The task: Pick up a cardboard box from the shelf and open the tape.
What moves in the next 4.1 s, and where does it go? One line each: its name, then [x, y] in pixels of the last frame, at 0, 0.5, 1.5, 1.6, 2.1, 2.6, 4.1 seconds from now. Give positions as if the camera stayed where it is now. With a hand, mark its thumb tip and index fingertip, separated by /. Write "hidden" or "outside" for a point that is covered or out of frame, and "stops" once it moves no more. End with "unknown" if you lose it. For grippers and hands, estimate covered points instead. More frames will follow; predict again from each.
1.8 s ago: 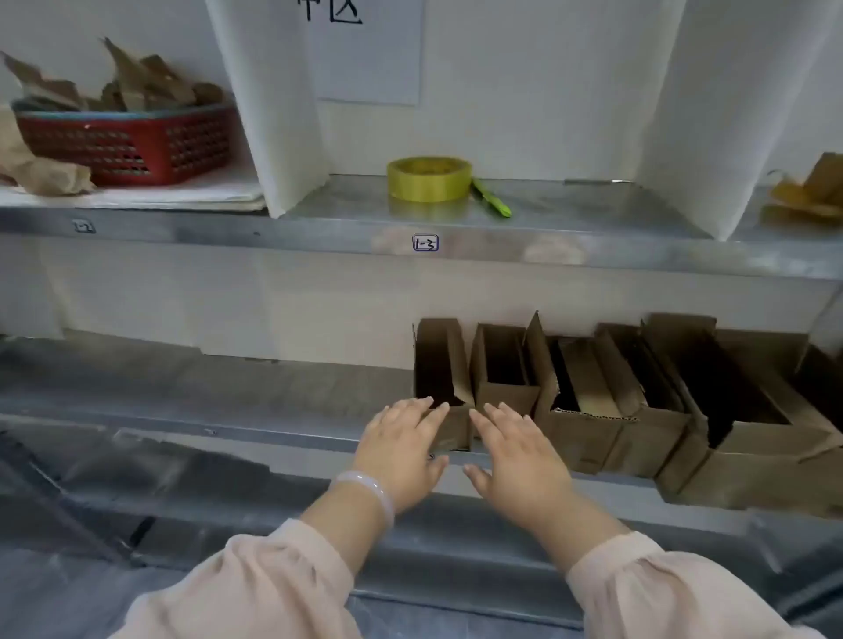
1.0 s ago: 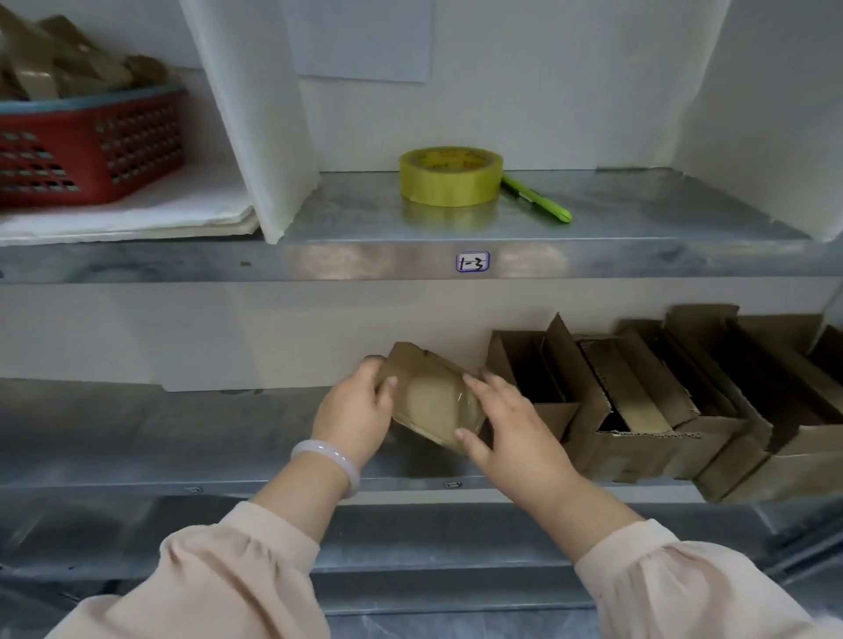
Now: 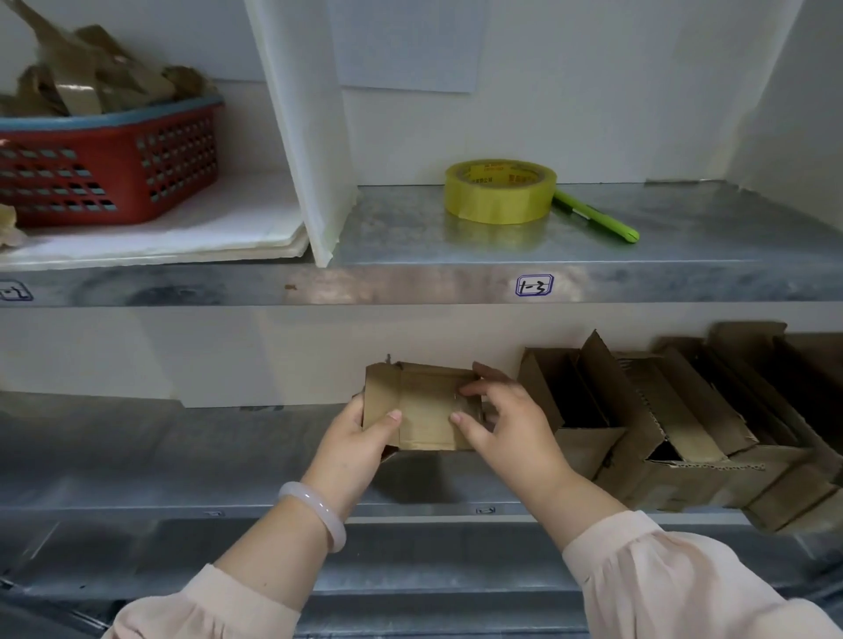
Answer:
small cardboard box with shipping label: [424, 407] [415, 412] [415, 408] [415, 409] [375, 402] [357, 421] [397, 429]
strip of clear tape: [461, 398] [458, 404] [468, 397] [470, 394] [465, 390] [446, 383] [429, 394]
left hand: [396, 408]/[402, 393] [387, 407]/[390, 400] [382, 400]/[387, 392] [376, 399]/[380, 391] [316, 398]/[319, 389] [290, 413]/[293, 404] [396, 438]/[346, 363]
right hand: [452, 416]/[458, 395] [468, 398]/[468, 400] [455, 398]/[472, 391] [467, 393]/[473, 396] [520, 373]/[512, 374] [564, 375]/[563, 362] [474, 411]/[479, 404]

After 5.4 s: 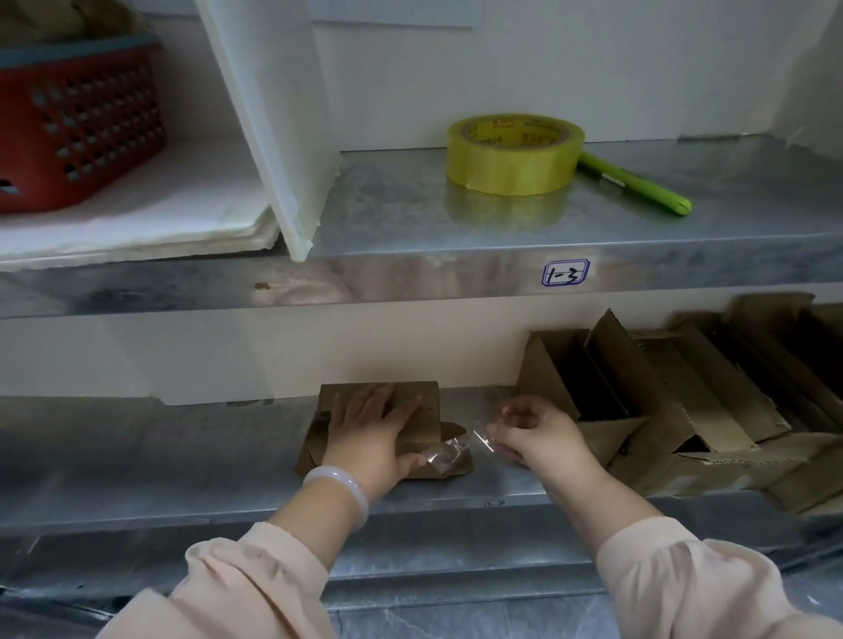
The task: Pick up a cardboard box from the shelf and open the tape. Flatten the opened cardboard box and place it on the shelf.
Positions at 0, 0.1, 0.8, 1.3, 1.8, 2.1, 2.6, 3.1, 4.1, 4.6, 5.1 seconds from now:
small cardboard box with shipping label: [385, 424] [383, 422] [340, 486] [340, 486] [340, 486] [340, 486] [340, 486] [340, 486] [340, 486] [359, 440] [382, 431]
strip of clear tape: [458, 449] [453, 441] [436, 446] [388, 451] [382, 421] [348, 426] [338, 396] outside hidden hidden hidden
left hand: [429, 450]/[418, 391] [443, 448]/[429, 394] [435, 440]/[436, 429] [380, 433]/[382, 431] [368, 416]/[371, 405] [346, 421]/[344, 410] [341, 407]/[342, 391] outside outside [296, 440]/[302, 403] [336, 424]/[318, 412]
right hand: [488, 431]/[498, 415] [482, 425]/[498, 410] [422, 448]/[435, 432] [410, 440]/[401, 427] [365, 435]/[362, 412] [360, 463]/[353, 410] [349, 398]/[340, 389] [338, 415]/[311, 411] [422, 410]/[418, 384] [423, 445]/[424, 408] [466, 448]/[462, 402]

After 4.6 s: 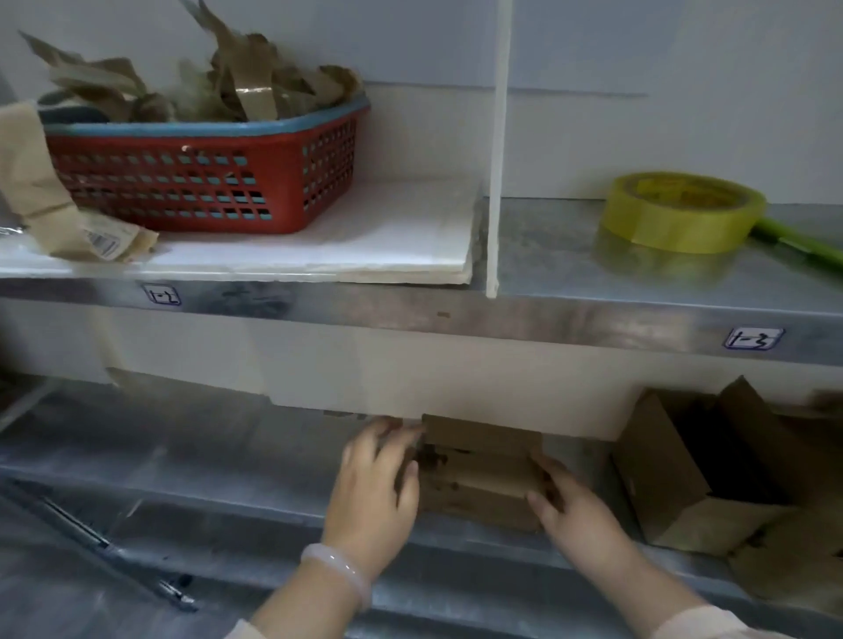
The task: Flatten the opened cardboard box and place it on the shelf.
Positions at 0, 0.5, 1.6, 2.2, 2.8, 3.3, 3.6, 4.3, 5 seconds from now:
small cardboard box with shipping label: [477, 472] [492, 466] [506, 486] [505, 490] [501, 507] [514, 491] [495, 471] [457, 452] [411, 449]
strip of clear tape: hidden hidden hidden hidden hidden [538, 455] [537, 459] [515, 446] [504, 465]
left hand: [412, 459]/[422, 424] [446, 450]/[421, 435] [481, 461]/[455, 455] [475, 471]/[462, 432] [478, 467]/[485, 442] [490, 446]/[502, 426] [475, 442]/[467, 410] [411, 432]/[399, 386] [435, 474]/[401, 405]
right hand: [525, 489]/[525, 449] [570, 500]/[567, 450] [528, 458]/[528, 450] [523, 467]/[541, 422] [530, 487]/[524, 469] [541, 469]/[543, 475] [547, 444]/[543, 452] [582, 430]/[576, 436] [517, 431]/[521, 420]

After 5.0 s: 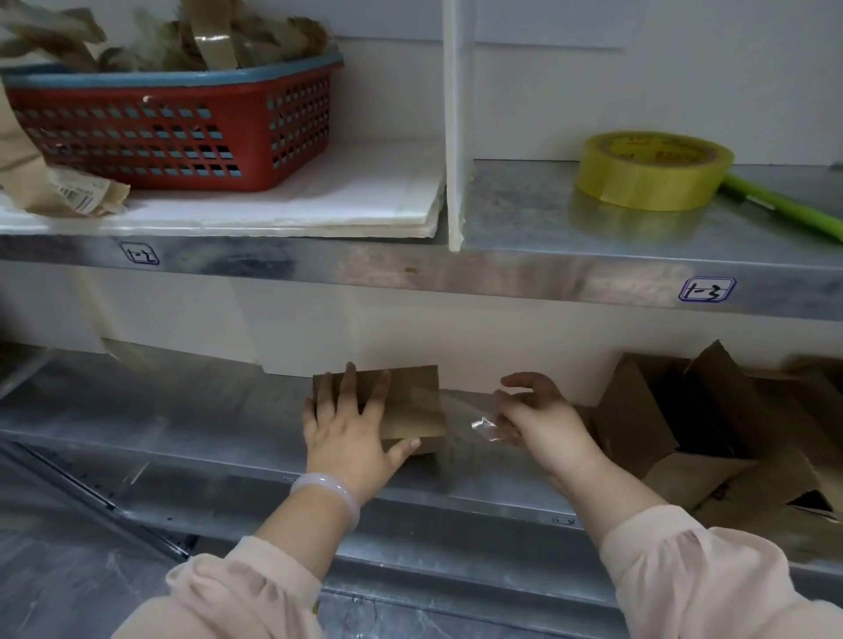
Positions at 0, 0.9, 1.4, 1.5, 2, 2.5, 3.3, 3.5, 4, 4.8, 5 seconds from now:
small cardboard box with shipping label: [393, 408] [393, 410] [402, 411] [405, 413] [407, 419] [391, 416] stops
strip of clear tape: [482, 424] [431, 398] [465, 407] [486, 416] [568, 441] [498, 443] [493, 427] [511, 435] [513, 438] [499, 427] [500, 428]
left hand: [417, 433]/[385, 368] [408, 441]/[414, 396] [396, 429]/[400, 390] [394, 424]/[398, 389] [392, 420]/[400, 393] [495, 427]/[486, 389] [478, 412]/[480, 395] [495, 422]/[507, 408] [503, 430]/[507, 417] [496, 433]/[495, 420] [493, 428]/[491, 403]
right hand: [495, 392]/[500, 382] [424, 409]/[424, 390] [471, 381]/[470, 390] [494, 381]/[491, 390] [570, 405]/[563, 410] [500, 412]/[495, 404] [505, 429]/[501, 422] [511, 435]/[509, 422] [528, 430]/[509, 419] [512, 433]/[506, 415] [508, 435]/[507, 414]

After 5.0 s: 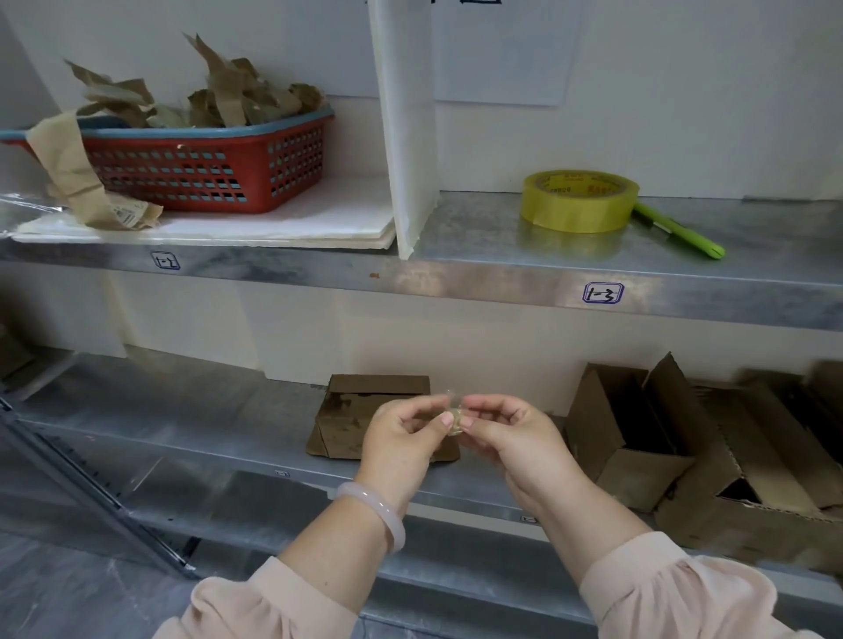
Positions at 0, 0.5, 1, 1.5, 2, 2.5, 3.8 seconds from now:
strip of clear tape: [454, 415] [435, 415] [412, 419] [450, 435] [484, 402] hidden hidden
left hand: [449, 415]/[448, 394] [439, 419]/[439, 397] [411, 417]/[414, 417] [422, 447]/[422, 420] [388, 434]/[395, 416] [367, 412]/[374, 401] [344, 408]/[319, 377]
right hand: [460, 421]/[461, 403] [444, 414]/[436, 397] [411, 427]/[412, 408] [461, 425]/[458, 421] [488, 410]/[486, 396] [446, 404]/[442, 388] [414, 422]/[438, 379]

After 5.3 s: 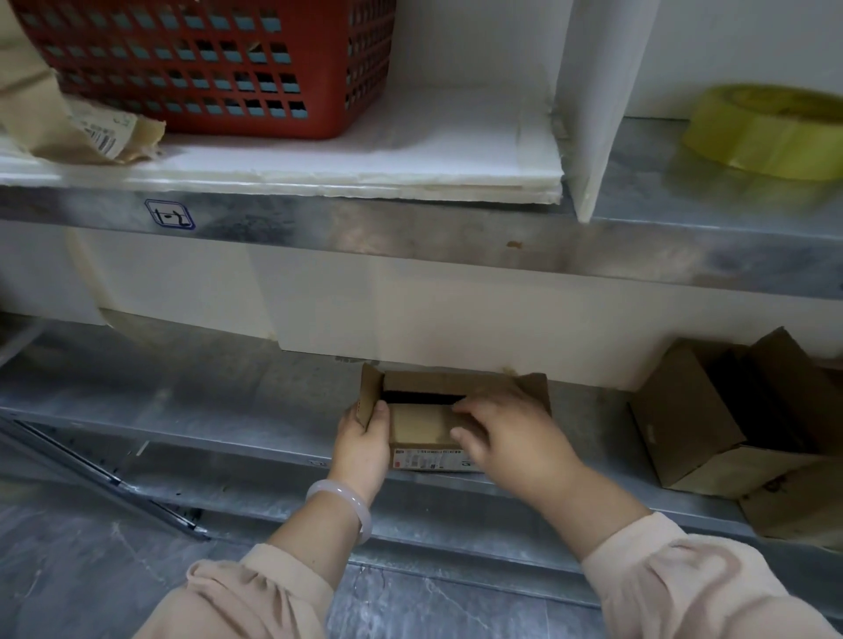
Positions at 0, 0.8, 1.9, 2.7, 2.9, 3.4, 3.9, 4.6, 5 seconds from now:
small cardboard box with shipping label: [445, 419] [456, 406] [479, 427] [474, 436] [459, 437] [466, 434] [460, 443] [460, 437] [456, 436]
left hand: [381, 399]/[381, 404] [377, 387]/[377, 385] [405, 421]/[406, 400] [437, 429]/[410, 396] [431, 436]/[392, 399] [423, 436]/[419, 434] [403, 501]/[410, 464] [366, 372]/[394, 378] [411, 388]/[379, 353]
right hand: [454, 426]/[454, 400] [497, 413]/[509, 391] [515, 442]/[510, 416] [518, 436]/[534, 429] [502, 435]/[529, 425] [505, 419]/[527, 412] [499, 423]/[524, 416] [498, 421]/[522, 408] [496, 418]/[518, 406]

